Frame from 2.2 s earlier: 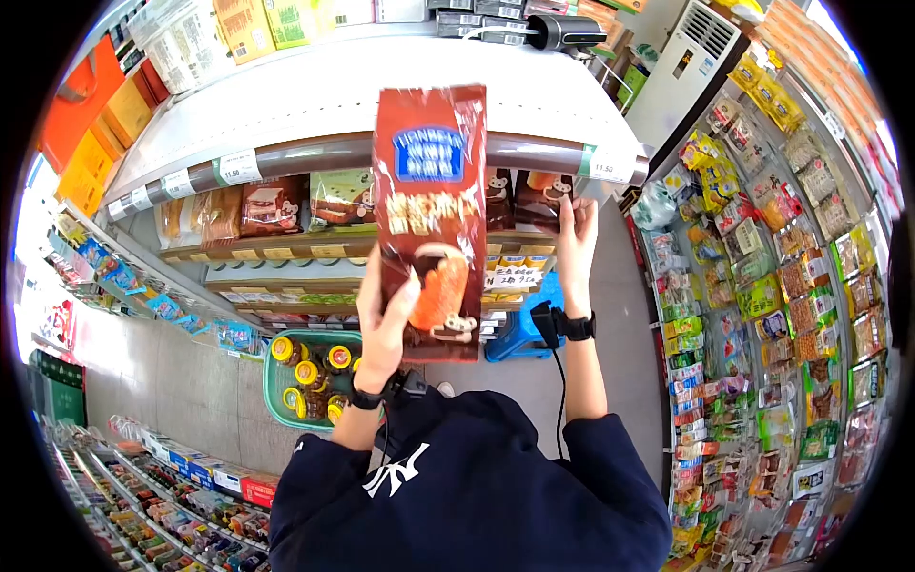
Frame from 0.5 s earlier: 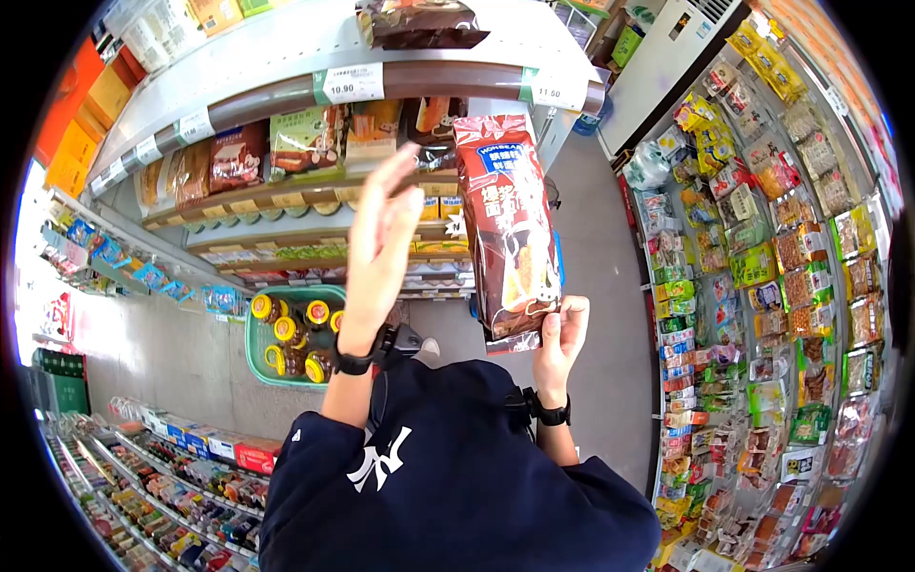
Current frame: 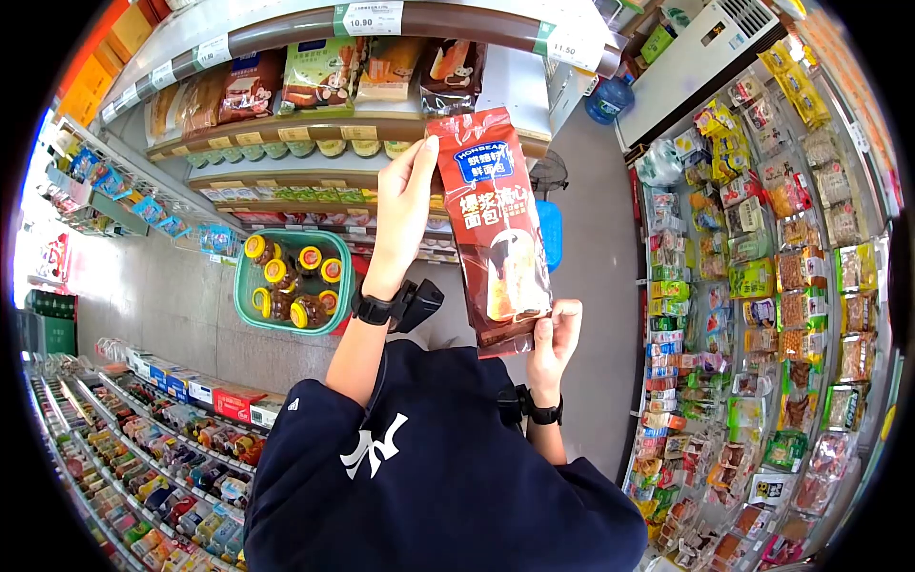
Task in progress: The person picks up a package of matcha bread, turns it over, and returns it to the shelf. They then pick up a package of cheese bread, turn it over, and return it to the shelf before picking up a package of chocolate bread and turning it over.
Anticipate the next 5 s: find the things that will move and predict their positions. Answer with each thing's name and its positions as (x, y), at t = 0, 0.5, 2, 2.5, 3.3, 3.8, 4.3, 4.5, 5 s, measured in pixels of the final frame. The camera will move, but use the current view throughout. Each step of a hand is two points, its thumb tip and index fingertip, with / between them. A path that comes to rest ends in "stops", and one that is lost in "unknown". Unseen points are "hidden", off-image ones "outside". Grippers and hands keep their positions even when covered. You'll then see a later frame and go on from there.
brown chocolate bread package: (492, 229) (501, 259) (529, 228) (528, 223) (512, 248) (518, 301) (521, 304) (523, 307) (529, 310)
left hand: (429, 138)/(452, 138) (435, 156)/(452, 161) (474, 147)/(481, 141) (457, 139)/(465, 131) (469, 145)/(483, 135) (485, 200)/(495, 180) (509, 333)/(483, 262) (508, 335)/(486, 275) (514, 334)/(495, 269)
right hand: (544, 314)/(548, 313) (553, 335)/(561, 339) (554, 315)/(524, 331) (556, 320)/(540, 341) (545, 345)/(560, 302) (517, 356)/(536, 310) (528, 354)/(548, 306) (532, 355)/(561, 301) (515, 353)/(551, 300)

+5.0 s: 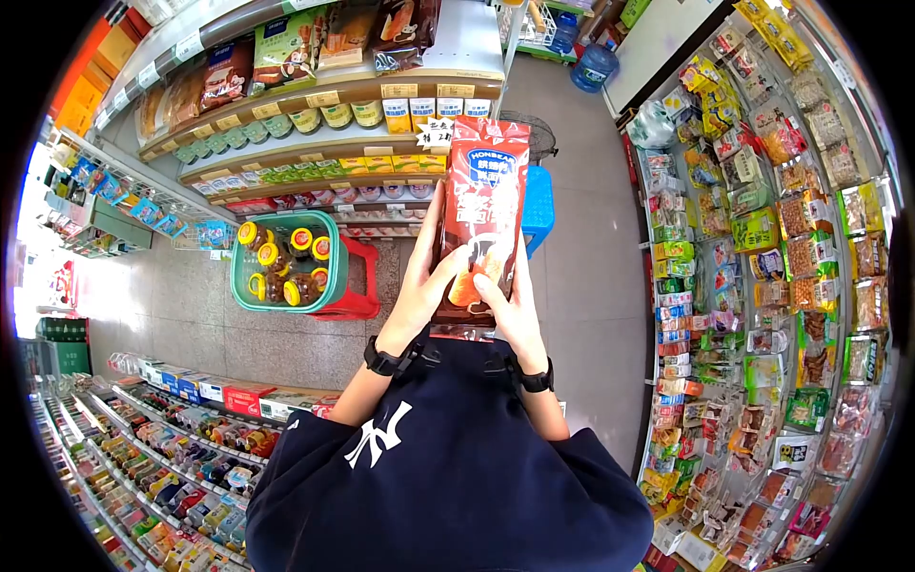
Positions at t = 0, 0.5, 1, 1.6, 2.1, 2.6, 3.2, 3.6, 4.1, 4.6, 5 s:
brown chocolate bread package: (482, 225) (491, 225) (489, 228) (498, 240) (493, 242) (486, 256) (488, 257) (494, 247) (498, 222) (469, 205) (466, 170)
left hand: (464, 246)/(440, 185) (475, 244)/(451, 195) (464, 245)/(445, 190) (472, 244)/(469, 203) (471, 245)/(460, 199) unknown
right hand: (473, 273)/(509, 218) (482, 267)/(519, 211) (491, 278)/(524, 221) (506, 261)/(533, 218) (507, 258)/(531, 218) (530, 203)/(541, 174) (514, 170)/(514, 179) (521, 153)/(517, 160) (524, 118)/(516, 128) (511, 164)/(506, 146) (455, 222)/(503, 159)

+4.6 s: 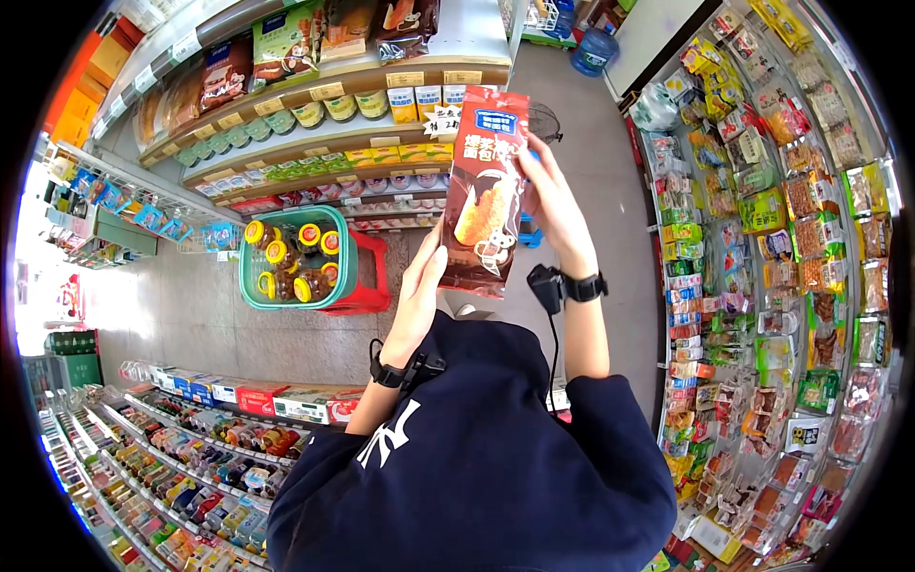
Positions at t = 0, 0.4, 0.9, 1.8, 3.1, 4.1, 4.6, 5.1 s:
brown chocolate bread package: (485, 190) (483, 152) (529, 172) (540, 185) (433, 158) (438, 7) (459, 9) outside
left hand: (439, 247)/(448, 219) (465, 243)/(444, 195) (498, 275)/(458, 200) (493, 289)/(472, 227) (432, 245)/(420, 203) (424, 55)/(452, 50) (409, 15)/outside (427, 23)/outside
right hand: (526, 147)/(518, 130) (472, 207)/(517, 143) (554, 183)/(528, 166) (565, 206)/(535, 187) (494, 157)/(477, 134) (478, 50)/(480, 51) (499, 30)/(497, 33) (481, 26)/(499, 14)

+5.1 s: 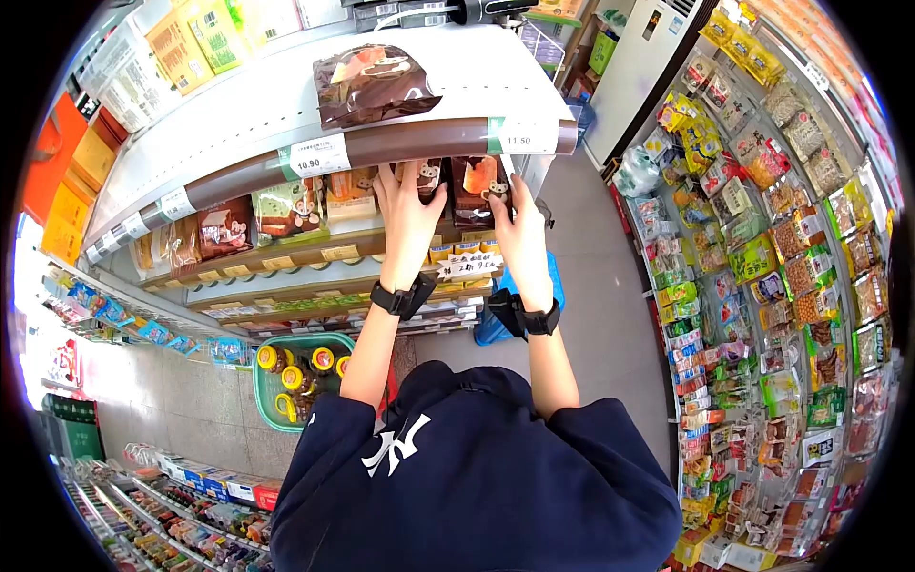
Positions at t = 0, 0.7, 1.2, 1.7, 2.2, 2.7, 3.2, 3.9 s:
brown chocolate bread package: (479, 186) (472, 175) (469, 170) (462, 170) (471, 170) stops
brown chocolate bread package: (426, 186) (426, 185) (427, 187) (430, 187) (429, 187) (460, 184) (452, 185) (429, 187)
left hand: (442, 184)/(422, 147) (444, 197)/(414, 151) (438, 203)/(412, 153) (429, 204)/(414, 155) (408, 183)/(400, 154) (395, 189)/(388, 153) (409, 171)/(411, 148) (393, 153)/(398, 140)
right hand: (501, 191)/(517, 171) (497, 169)/(505, 150) (469, 179)/(486, 146) (494, 169)/(501, 154) (446, 179)/(455, 168) (486, 166)/(485, 170) (480, 165)/(481, 167) (436, 159)/(440, 140)

